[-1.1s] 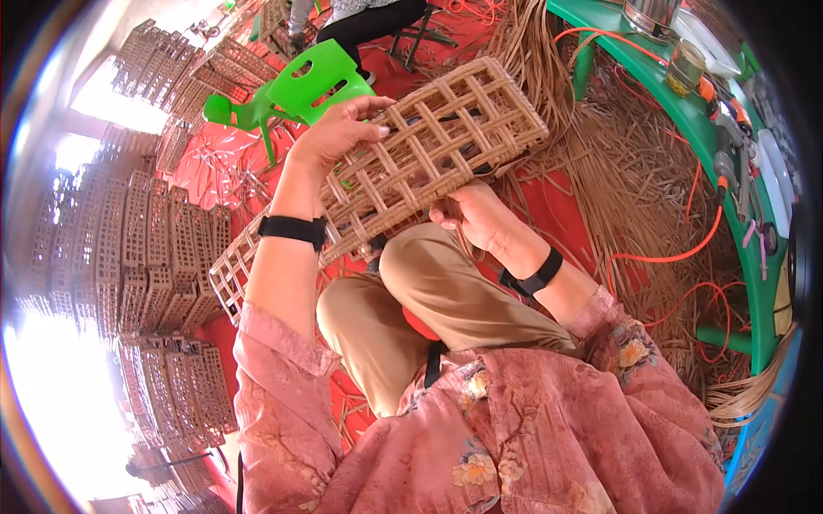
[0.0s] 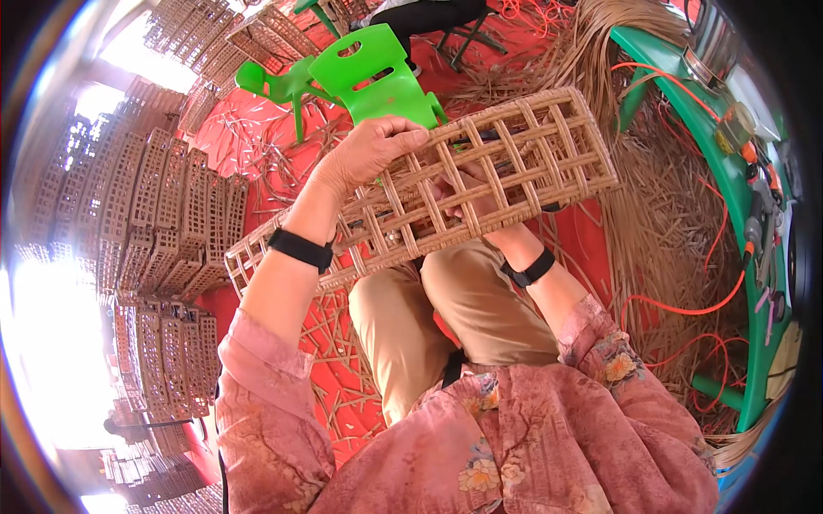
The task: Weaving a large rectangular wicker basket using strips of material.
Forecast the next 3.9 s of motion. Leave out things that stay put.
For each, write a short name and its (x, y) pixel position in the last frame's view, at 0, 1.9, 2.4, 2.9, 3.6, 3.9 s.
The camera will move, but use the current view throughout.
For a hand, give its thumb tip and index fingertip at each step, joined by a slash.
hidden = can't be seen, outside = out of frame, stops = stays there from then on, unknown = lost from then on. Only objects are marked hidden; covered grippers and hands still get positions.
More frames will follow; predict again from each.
large rectangular wicker basket: (431, 190) (470, 285) (480, 283) (474, 272) (456, 268) (456, 270)
long tan wicker strips: hidden hidden hidden hidden (447, 211) (494, 222)
left hand: (427, 144)/(426, 139) (467, 285)/(477, 270) (470, 281)/(484, 272) (461, 238)/(472, 231) (443, 188)/(446, 181) (471, 218)/(473, 212)

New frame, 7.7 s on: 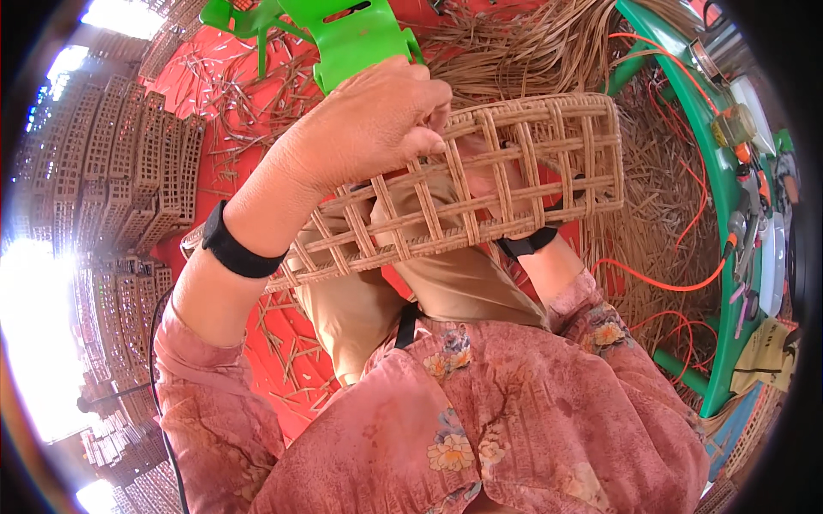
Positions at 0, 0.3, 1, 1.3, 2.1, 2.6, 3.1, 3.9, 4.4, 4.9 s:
large rectangular wicker basket: (424, 195) (423, 184) (425, 186) (425, 185) (432, 188) (436, 184) (425, 175) (389, 128) (375, 103) (364, 98)
left hand: (444, 145)/(439, 118) (459, 140)/(484, 101) (504, 90)/(483, 102) (518, 99)/(479, 100) (530, 112)/(492, 116) (530, 112)/(489, 114) (487, 68)/(463, 85) (427, 76)/(416, 36) (412, 34)/outside (390, 1)/outside
right hand: (460, 139)/(433, 127) (450, 151)/(438, 130) (458, 141)/(437, 128) (452, 155)/(436, 131) (455, 168)/(443, 135) (455, 167)/(448, 121) (453, 141)/(437, 115) (444, 94)/(426, 84) (424, 86)/(410, 66) (401, 71)/(388, 61)

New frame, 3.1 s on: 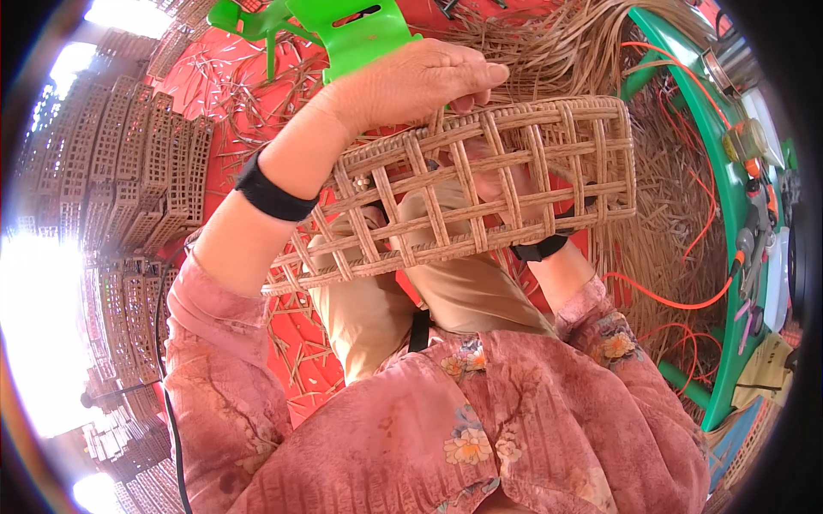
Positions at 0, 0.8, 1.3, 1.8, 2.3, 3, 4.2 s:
large rectangular wicker basket: (435, 193) (399, 143) (384, 117) (373, 112) (358, 92) (356, 78) (349, 88)
long tan wicker strips: (437, 120) hidden hidden hidden (445, 130) (495, 139) (487, 152)
left hand: (500, 86)/(474, 101) (438, 92)/(427, 49) (423, 48)/(400, 5) (400, 13)/outside (364, 100)/(342, 29) (364, 67)/(345, 7) (360, 72)/(340, 14)
right hand: (463, 156)/(448, 130) (454, 107)/(437, 96) (434, 99)/(420, 77) (411, 83)/(398, 72) (454, 122)/(458, 135) (556, 250)/(556, 233) (526, 222)/(530, 219)

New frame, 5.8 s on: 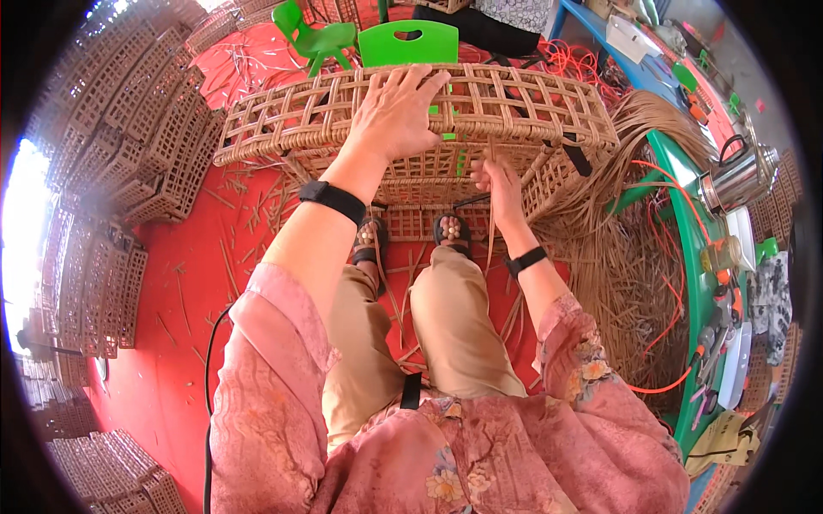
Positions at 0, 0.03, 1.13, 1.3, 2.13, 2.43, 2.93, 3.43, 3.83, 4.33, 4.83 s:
large rectangular wicker basket: hidden hidden (418, 140) (427, 133) (432, 144) (432, 149) (423, 147) (423, 128) (426, 139) (425, 133) (418, 117)
long tan wicker strips: (491, 212) (488, 211) (389, 193) (417, 191) (590, 244) (587, 250) (580, 258) (670, 236) (750, 251) (587, 302) (577, 285)
right hand: (488, 168)/(480, 163) (490, 159)/(479, 157) (368, 162)/(358, 171) (404, 185)/(392, 193) (597, 273)/(595, 278) (590, 277)/(589, 282) (580, 283)/(581, 287) (704, 286)/(710, 276) (780, 303)/(786, 289) (599, 365)/(596, 364) (604, 351)/(594, 353)

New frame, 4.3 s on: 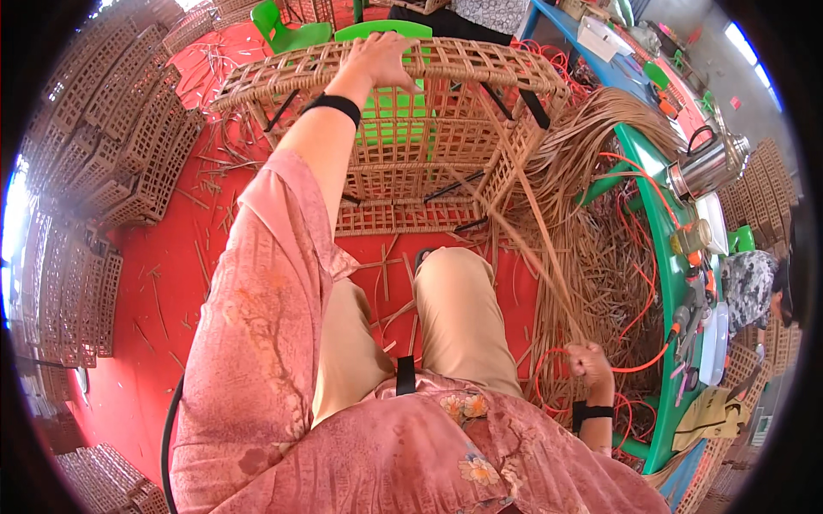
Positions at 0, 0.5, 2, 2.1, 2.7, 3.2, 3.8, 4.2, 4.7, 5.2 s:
large rectangular wicker basket: (401, 131) (394, 116) (399, 115) (399, 117) (403, 136) (401, 126) (309, 94) (294, 106) (330, 171) (352, 182)
long tan wicker strips: (559, 289) (549, 274) (392, 160) (393, 161) (441, 228) (428, 225) (470, 116) (315, 72) (318, 188) (411, 256)
left hand: (414, 90)/(416, 37) (409, 65)/(407, 23) (412, 72)/(408, 28) (412, 72)/(409, 28) (413, 55)/(406, 18) (386, 48)/(406, 34) (162, 185)/(153, 171) (291, 236)/(287, 229) (240, 127)/(220, 120) (248, 173)/(217, 152)
right hand: (575, 348)/(572, 348) (579, 336)/(570, 338) (369, 182)/(368, 183) (371, 182)/(372, 184) (428, 241)/(432, 252) (414, 228)/(413, 235) (497, 108)/(508, 105) (332, 17)/outside (336, 135)/(334, 137) (461, 258)/(462, 244)

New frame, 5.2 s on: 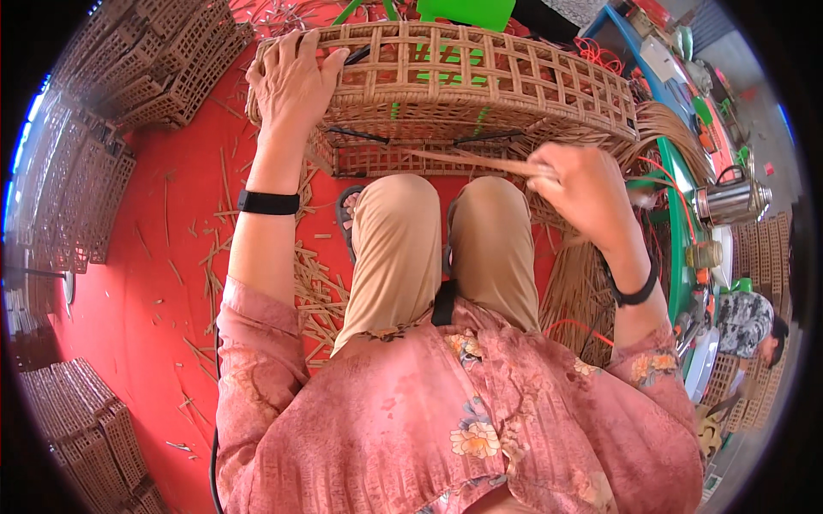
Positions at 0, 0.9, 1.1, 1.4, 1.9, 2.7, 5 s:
large rectangular wicker basket: (440, 93) (466, 132) (465, 122) (465, 125) (470, 168) (465, 208) (465, 208)
long tan wicker strips: (495, 163) (600, 251) (654, 263) (671, 232) (691, 267) (590, 325) (652, 257)
left hand: (341, 53)/(310, 28) (356, 143)/(388, 99) (361, 140)/(391, 86) (397, 159)/(406, 100) (436, 218)/(452, 180) (481, 325)/(490, 318) (446, 321)/(445, 307)
right hand: (542, 175)/(545, 164) (635, 278)/(631, 259) (696, 303)/(694, 276) (736, 290)/(735, 262) (739, 320)/(740, 300) (691, 345)/(701, 315) unknown

